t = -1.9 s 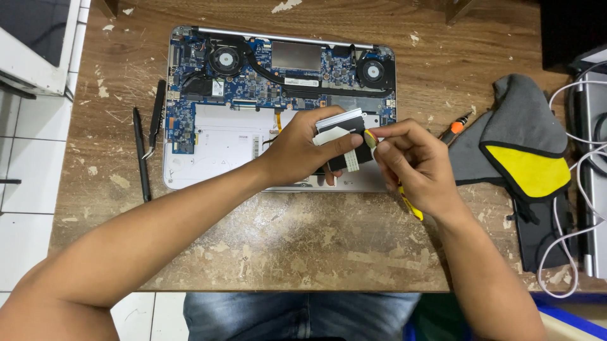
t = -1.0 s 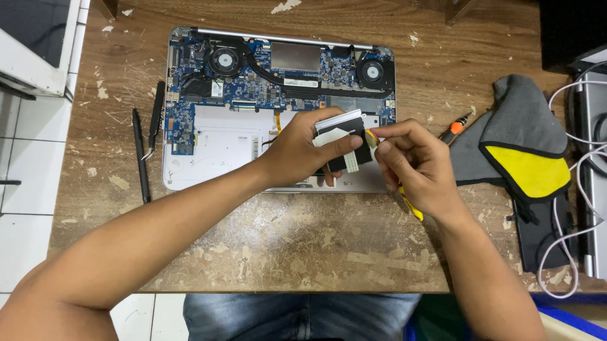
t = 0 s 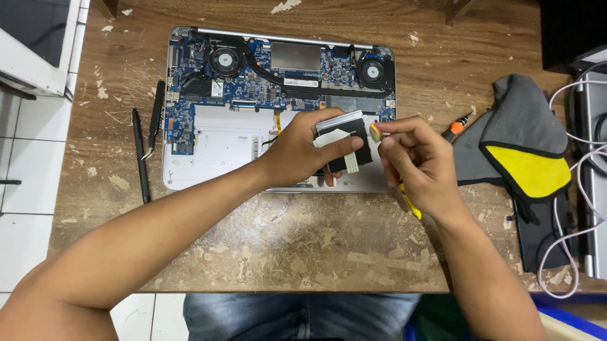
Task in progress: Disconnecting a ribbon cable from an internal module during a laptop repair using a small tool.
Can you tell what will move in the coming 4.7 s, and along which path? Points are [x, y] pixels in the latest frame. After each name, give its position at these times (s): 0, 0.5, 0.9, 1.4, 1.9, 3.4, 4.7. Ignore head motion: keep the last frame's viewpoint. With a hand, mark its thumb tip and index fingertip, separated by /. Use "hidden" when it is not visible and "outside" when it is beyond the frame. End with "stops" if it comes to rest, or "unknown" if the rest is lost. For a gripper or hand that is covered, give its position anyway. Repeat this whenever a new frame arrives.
black drive module with white ribbon cable: [343, 141] [346, 145] [346, 148] [346, 149] [347, 151] [347, 156] [348, 160]
left hand: [360, 141]/[362, 138] [365, 145]/[366, 143] [365, 149]/[369, 144] [363, 150]/[372, 140] [366, 151]/[370, 147] [364, 157]/[368, 155] [366, 163]/[369, 159]

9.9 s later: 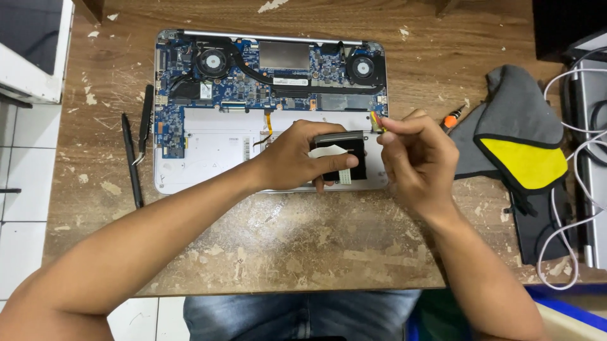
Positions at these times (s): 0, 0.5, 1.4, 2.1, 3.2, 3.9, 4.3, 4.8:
black drive module with white ribbon cable: [340, 156] [341, 156] [340, 155] [340, 155] [339, 149] [338, 145] [335, 138] [334, 134]
yellow toothbrush: [390, 161] [390, 164] [389, 163] [388, 162] [385, 164] [377, 161] [378, 161] [386, 166]
left hand: [356, 160]/[360, 155] [358, 159]/[362, 155] [357, 156]/[361, 153] [357, 156]/[360, 152] [358, 153]/[358, 149] [356, 148]/[359, 143] [352, 139]/[355, 134] [351, 135]/[354, 131]
right hand: [390, 133]/[385, 121] [389, 137]/[386, 125] [388, 136]/[385, 125] [381, 134]/[377, 127] [380, 136]/[378, 130] [372, 136]/[370, 131] [373, 135]/[371, 130] [376, 138]/[373, 133]

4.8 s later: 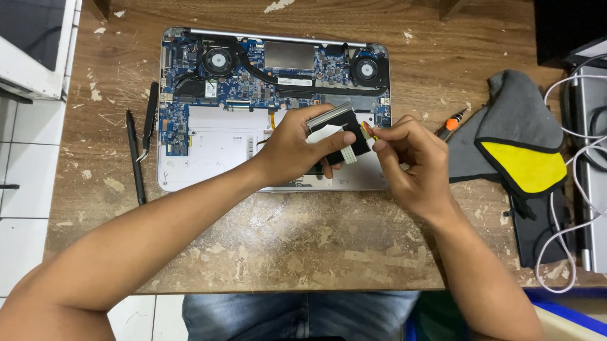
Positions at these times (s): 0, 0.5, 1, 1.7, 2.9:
black drive module with white ribbon cable: [337, 134] [340, 145] [344, 156] [343, 156] [337, 137]
left hand: [354, 136]/[357, 131] [357, 149]/[356, 148] [364, 159]/[361, 157] [361, 161]/[360, 157] [356, 138]/[356, 134]

